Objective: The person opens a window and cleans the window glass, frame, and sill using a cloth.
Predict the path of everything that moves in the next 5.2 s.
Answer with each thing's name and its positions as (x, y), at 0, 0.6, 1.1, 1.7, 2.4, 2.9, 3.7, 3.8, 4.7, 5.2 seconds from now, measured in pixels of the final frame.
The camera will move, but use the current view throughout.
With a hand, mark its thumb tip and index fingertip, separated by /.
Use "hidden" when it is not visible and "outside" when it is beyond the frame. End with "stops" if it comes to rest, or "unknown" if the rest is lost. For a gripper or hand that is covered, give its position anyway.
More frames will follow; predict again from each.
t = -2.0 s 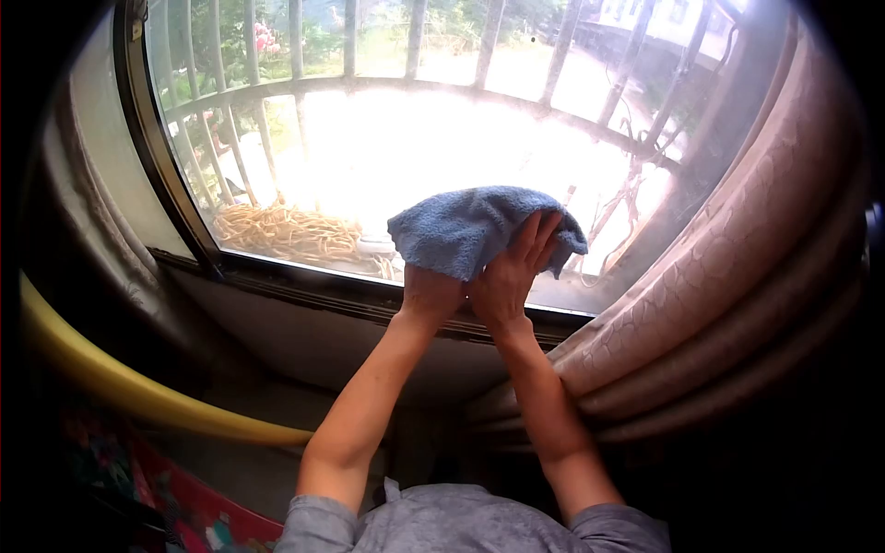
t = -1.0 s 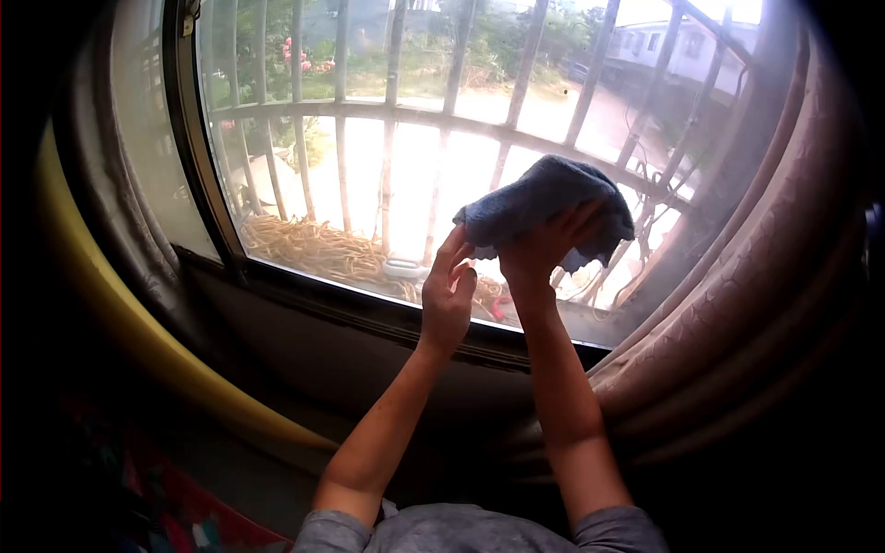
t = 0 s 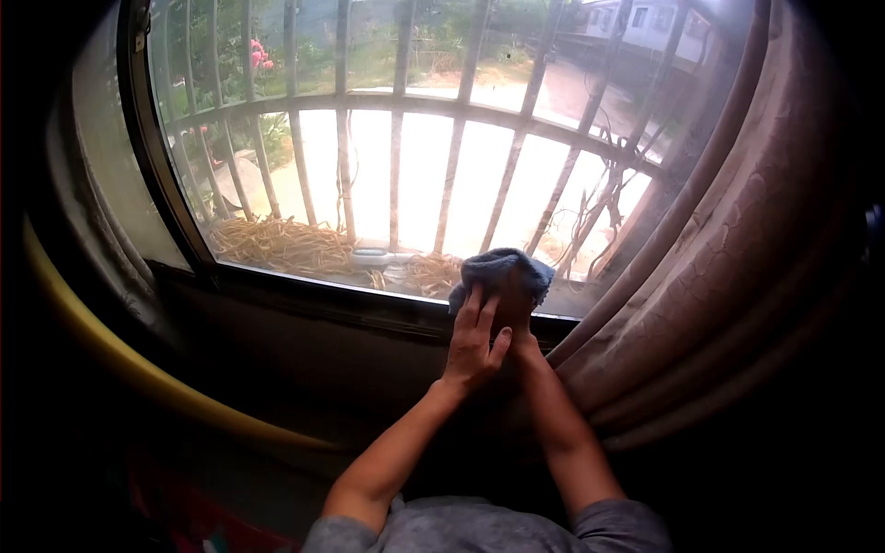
blue cleaning cloth: (503, 274) (509, 211) (338, 271) (503, 318) (421, 332) (361, 343) (433, 350) (428, 394) (318, 322) (199, 295)
left hand: (507, 331)/(494, 294) (483, 280)/(464, 243) (337, 314)/(335, 300) (461, 351)/(465, 336) (421, 437)/(424, 439) (317, 487)/(323, 492) (311, 446)/(322, 444) (307, 436)/(322, 435) (238, 383)/(248, 375) (189, 320)/(203, 303)
right hand: (483, 292)/(486, 269) (466, 232)/(491, 203) (331, 292)/(311, 270) (486, 335)/(488, 320) (415, 350)/(418, 332) (367, 347)/(364, 327) (446, 348)/(432, 333) (454, 382)/(437, 366) (312, 327)/(330, 316) (200, 307)/(209, 298)

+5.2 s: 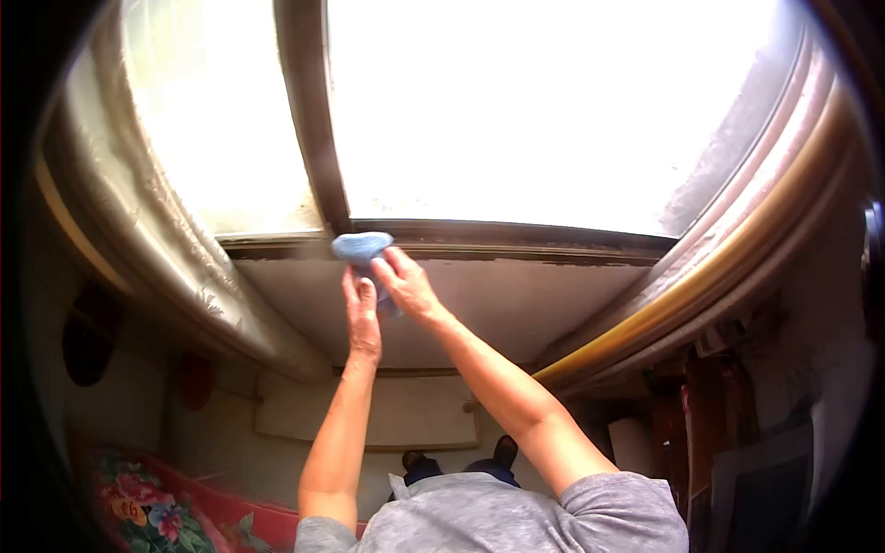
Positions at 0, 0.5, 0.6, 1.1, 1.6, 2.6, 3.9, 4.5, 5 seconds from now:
blue cleaning cloth: (362, 250) (395, 246) (395, 244) (393, 242) (396, 243) (396, 242) (366, 291) (375, 315) (405, 325)
left hand: (361, 281)/(356, 263) (382, 250)/(382, 244) (382, 249)/(383, 245) (381, 248)/(382, 243) (382, 248)/(383, 242) (382, 250)/(383, 242) (359, 305)/(353, 286) (366, 323)/(366, 306) (396, 333)/(394, 315)
right hand: (376, 261)/(375, 253) (565, 240)/(578, 239) (576, 243)/(589, 244) (556, 241)/(570, 246) (570, 229)/(578, 232) (501, 239)/(518, 239) (362, 247)/(361, 237) (475, 234)/(483, 237) (420, 235)/(437, 228)

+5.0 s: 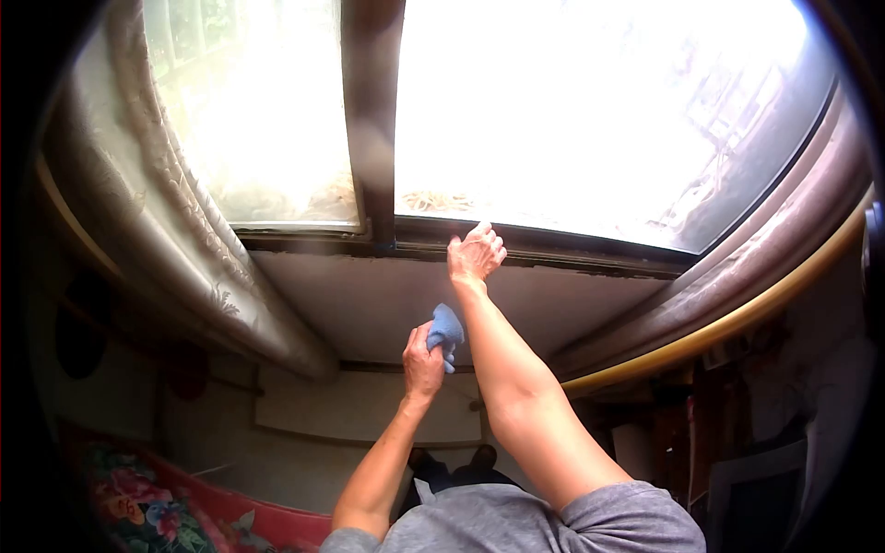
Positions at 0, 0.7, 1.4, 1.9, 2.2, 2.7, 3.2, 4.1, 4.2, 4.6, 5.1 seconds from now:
blue cleaning cloth: (445, 332) (437, 348) (437, 368) (553, 437) (625, 427) (656, 331) (657, 264) (650, 265) (652, 265) stops
dark-framed sliding window pane: (588, 111) (588, 111) (588, 111) (588, 111) (588, 111) (588, 111) (624, 128) (609, 145) (614, 147) (620, 149) (613, 134)
pinkish-beige patterned curtain: (761, 263) (761, 263) (761, 263) (761, 263) (761, 263) (799, 267) (790, 247) (784, 241) stops
left hand: (436, 340)/(434, 321) (428, 356)/(426, 339) (432, 374)/(435, 362) (547, 440)/(547, 433) (615, 433)/(621, 418) (647, 338)/(657, 321) (651, 269)/(660, 251) (639, 268)/(652, 258) (641, 268)/(654, 257) (643, 267)/(653, 257) (647, 270)/(660, 257)
right hand: (461, 236)/(479, 231) (474, 237)/(470, 230) (486, 264)/(482, 257) (598, 410)/(591, 408) (667, 296)/(664, 289) (717, 279)/(719, 276) (701, 261)/(701, 257) (686, 260)/(694, 254) (687, 257)/(695, 253) (688, 259)/(694, 251) (677, 256)/(680, 243)

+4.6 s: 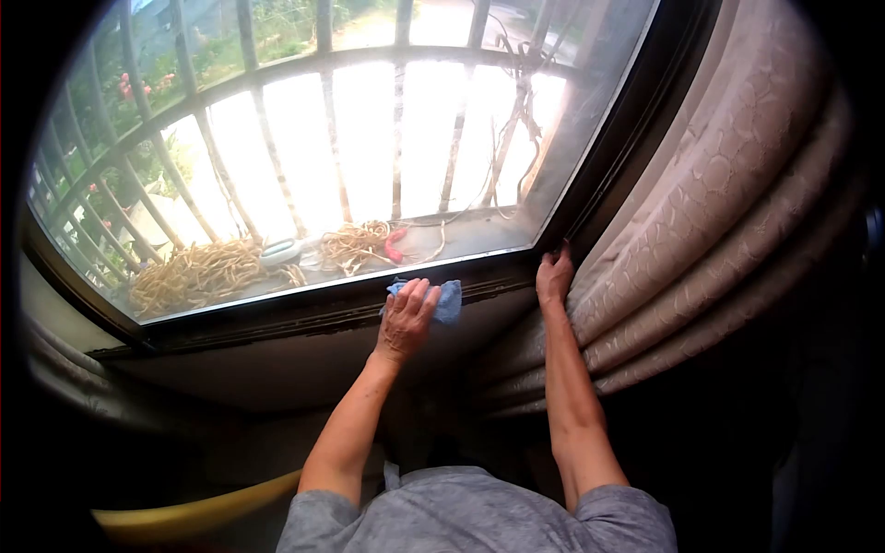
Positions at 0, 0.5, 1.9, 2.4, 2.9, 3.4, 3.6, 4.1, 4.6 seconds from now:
blue cleaning cloth: (441, 300) (446, 301) (393, 267) (388, 288) (398, 261) (454, 255) (454, 230) (419, 223) (435, 252)
dark-framed sliding window pane: (325, 149) (286, 142) (166, 191) stops
left hand: (425, 306)/(437, 287) (430, 311)/(444, 289) (386, 288)/(381, 263) (405, 275)/(389, 260) (389, 279)/(381, 263) (454, 258)/(448, 250) (453, 242)/(449, 226) (400, 237)/(402, 208) (443, 249)/(444, 245)
right hand: (548, 255)/(561, 239) (492, 271)/(499, 247) (510, 247)/(511, 242) (494, 266)/(498, 260) (500, 261)/(500, 255) (460, 264)/(465, 250) (452, 245)/(462, 220) (477, 258)/(480, 260) (459, 271)/(455, 263)

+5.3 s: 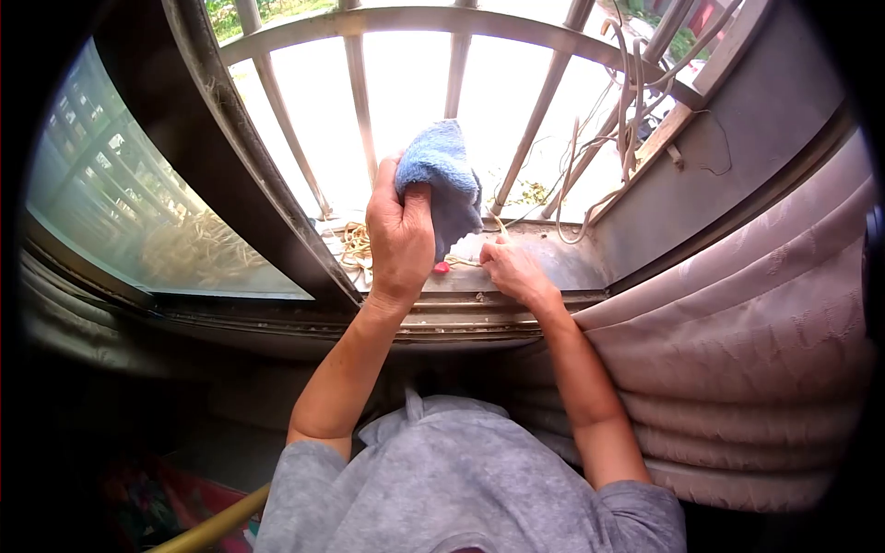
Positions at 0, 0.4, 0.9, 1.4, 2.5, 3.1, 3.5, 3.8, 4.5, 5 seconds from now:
blue cleaning cloth: (441, 180) (422, 202) (521, 301) (518, 298) (497, 167) (605, 277) (581, 285) (623, 286) (514, 294) (496, 288)
left hand: (420, 171)/(425, 150) (389, 184)/(400, 163) (451, 291)/(431, 281) (468, 320)/(463, 297) (482, 168)/(483, 150) (586, 314)/(602, 292) (545, 268)/(555, 248) (594, 324)/(604, 306) (459, 289)/(477, 273) (477, 320)/(466, 297)
right hand: (488, 264)/(487, 262) (448, 252)/(442, 233) (582, 280)/(584, 265) (546, 300)/(559, 298) (537, 168)/(536, 157) (601, 292)/(604, 291) (604, 287)/(614, 269) (619, 310)/(622, 301) (531, 294)/(536, 279) (547, 305)/(547, 286)

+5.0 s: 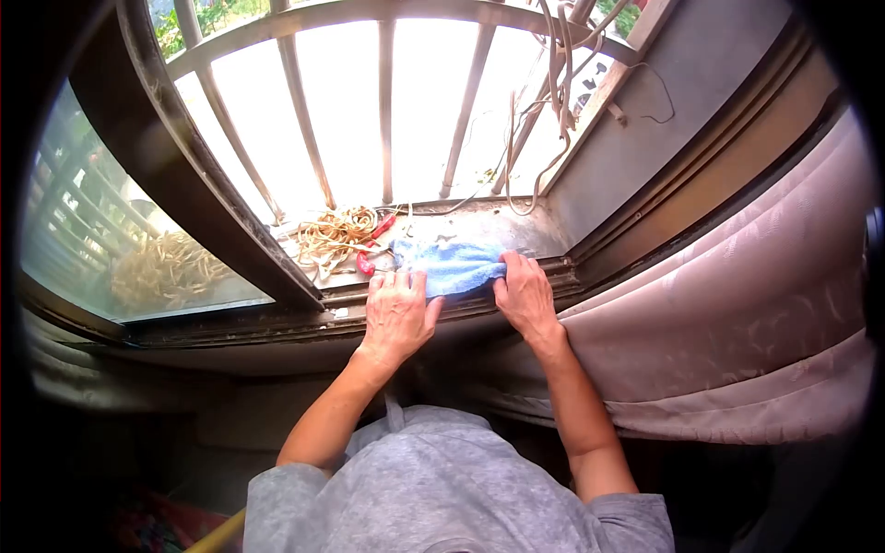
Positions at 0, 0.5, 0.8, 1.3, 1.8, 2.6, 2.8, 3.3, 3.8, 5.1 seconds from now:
blue cleaning cloth: (451, 265) (414, 256) (422, 125) (519, 188) (557, 246) (546, 254) (538, 250) (456, 247) (422, 265) (425, 157)
left hand: (436, 300)/(422, 279) (409, 285)/(410, 255) (412, 161)/(410, 144) (491, 196)/(481, 166) (526, 281)/(542, 263) (523, 283)/(530, 269) (505, 282)/(514, 272) (412, 244)/(428, 218) (388, 301)/(386, 286) (398, 151)/(404, 144)
right hand: (506, 277)/(503, 257) (429, 262)/(430, 246) (432, 144)/(433, 133) (565, 168)/(559, 165) (547, 268)/(553, 260) (556, 273)/(557, 262) (545, 260)/(559, 253) (491, 244)/(490, 239) (477, 277)/(476, 267) (445, 146)/(451, 143)

